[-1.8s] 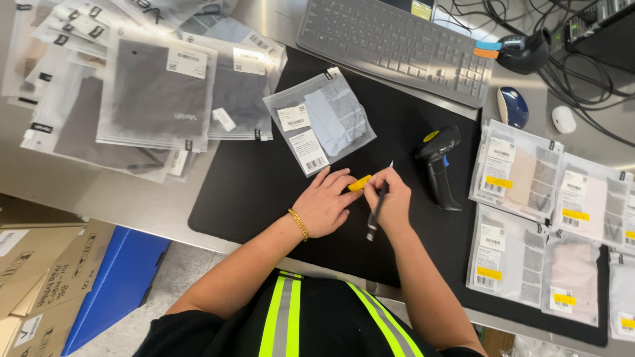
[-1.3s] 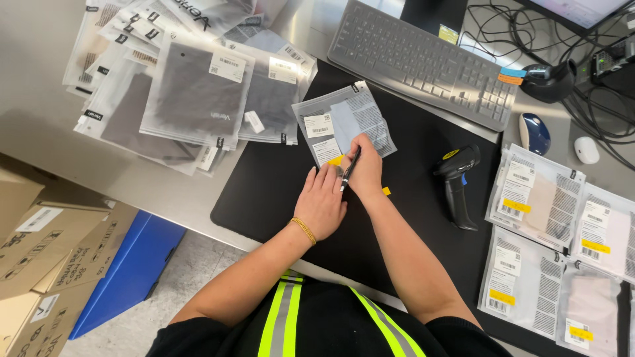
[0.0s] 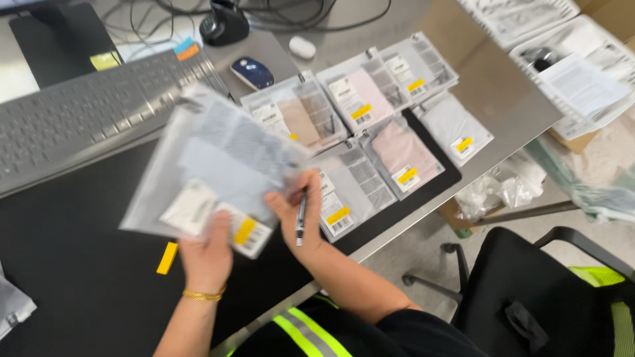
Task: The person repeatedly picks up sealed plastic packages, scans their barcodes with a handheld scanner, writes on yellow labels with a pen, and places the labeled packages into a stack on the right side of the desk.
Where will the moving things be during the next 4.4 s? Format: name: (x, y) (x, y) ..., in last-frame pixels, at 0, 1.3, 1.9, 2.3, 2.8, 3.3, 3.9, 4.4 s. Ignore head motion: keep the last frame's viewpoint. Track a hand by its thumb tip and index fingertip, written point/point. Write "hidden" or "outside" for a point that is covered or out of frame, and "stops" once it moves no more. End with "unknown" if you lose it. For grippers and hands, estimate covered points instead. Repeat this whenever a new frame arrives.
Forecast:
black pen: (302, 216) (251, 218) (227, 200) (230, 196) (208, 259) (245, 199) (232, 265) (243, 238)
black handheld barcode scanner: (146, 226) (146, 226) (172, 202) (181, 198) (107, 320) (214, 191) (204, 205) (204, 205)
plastic package with light blue garment: (218, 171) (266, 265) stops
Verish plastic package with dark garment: hidden outside outside (71, 251) (66, 246) (51, 269) stops
yellow sticky label: (244, 231) hidden (317, 252) stops
left hand: (222, 215)/(220, 207) outside outside (74, 269)/(83, 234) (74, 271)/(87, 232) (167, 311)/(169, 281) (186, 309)/(186, 276) (185, 307)/(181, 274)
right hand: (273, 186)/(299, 177) (243, 209)/(254, 194) (220, 201)/(227, 189) (223, 197)/(227, 185) (182, 273)/(192, 256) (234, 202)/(245, 186) (203, 243)/(205, 246) (210, 254)/(204, 253)

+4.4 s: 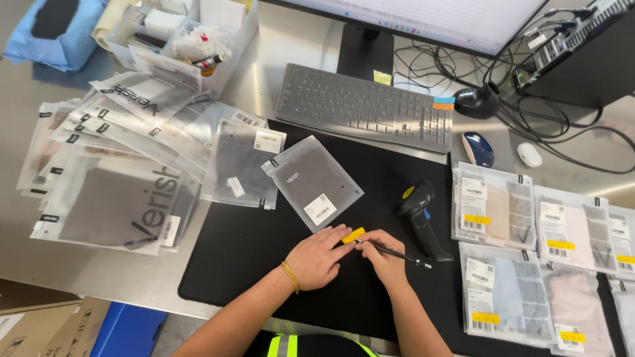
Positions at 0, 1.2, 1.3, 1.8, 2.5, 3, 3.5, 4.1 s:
black pen: (397, 254) (395, 246) (396, 247) (398, 243) (398, 250) (405, 241) (400, 237) (400, 236)
right hand: (365, 245)/(363, 241) (360, 236)/(364, 240) (359, 236)/(364, 240) (362, 234)/(367, 238) (366, 231)/(364, 232) (372, 233)/(375, 236) (367, 230)/(372, 234) (368, 228)/(374, 233)

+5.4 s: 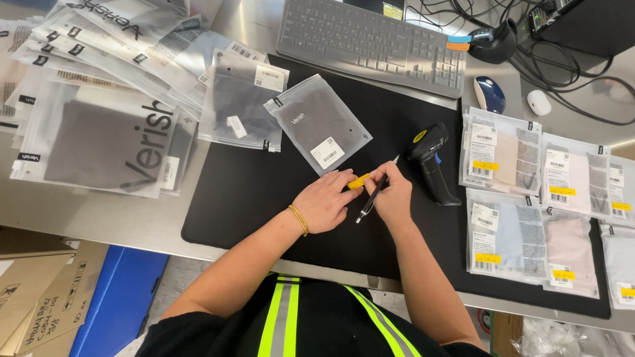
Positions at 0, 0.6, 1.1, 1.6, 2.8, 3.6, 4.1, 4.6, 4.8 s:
black pen: (375, 193) (353, 146) (355, 120) (429, 172) (413, 184) (349, 202) (402, 177) (388, 202) (390, 194)
black handheld barcode scanner: (430, 158) (430, 158) (430, 158) hidden (414, 156) (309, 194) (407, 157) (412, 156) (412, 156)
Verish plastic package with dark garment: (319, 124) (319, 124) (313, 120) (378, 133) (565, 186) stops
plastic package with dark gray garment and white tag: (243, 100) (243, 100) (243, 100) (243, 100) (281, 132) (263, 139) (268, 120) stops
yellow sticky label: (358, 181) (331, 146) (328, 145) (375, 166) (561, 207) stops
left hand: (343, 210)/(359, 189) (350, 192)/(340, 163) (344, 190)/(336, 149) (358, 172)/(351, 152) (268, 155)/(273, 153) (267, 194)/(274, 165) (301, 202)/(314, 165) (325, 229)/(342, 196) (328, 227)/(345, 192)
right hand: (369, 179)/(381, 181) (345, 135)/(360, 132) (344, 129)/(363, 115) (402, 148)/(427, 153) (403, 181)/(428, 168) (324, 198)/(336, 191) (393, 168)/(417, 166) (358, 185)/(350, 186) (353, 188)/(356, 189)

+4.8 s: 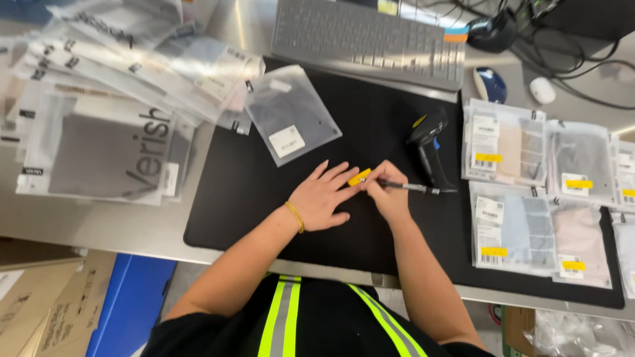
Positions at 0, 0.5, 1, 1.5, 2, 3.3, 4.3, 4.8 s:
black pen: (405, 186) (397, 186) (397, 184) (401, 182) (399, 195) (403, 185) (408, 195) (387, 196)
right hand: (368, 182)/(371, 182) (363, 181)/(368, 185) (366, 179)/(370, 184) (372, 176)/(375, 179) (370, 177)/(368, 176) (370, 178)/(375, 182) (388, 169)/(383, 167) (372, 170)/(373, 170)

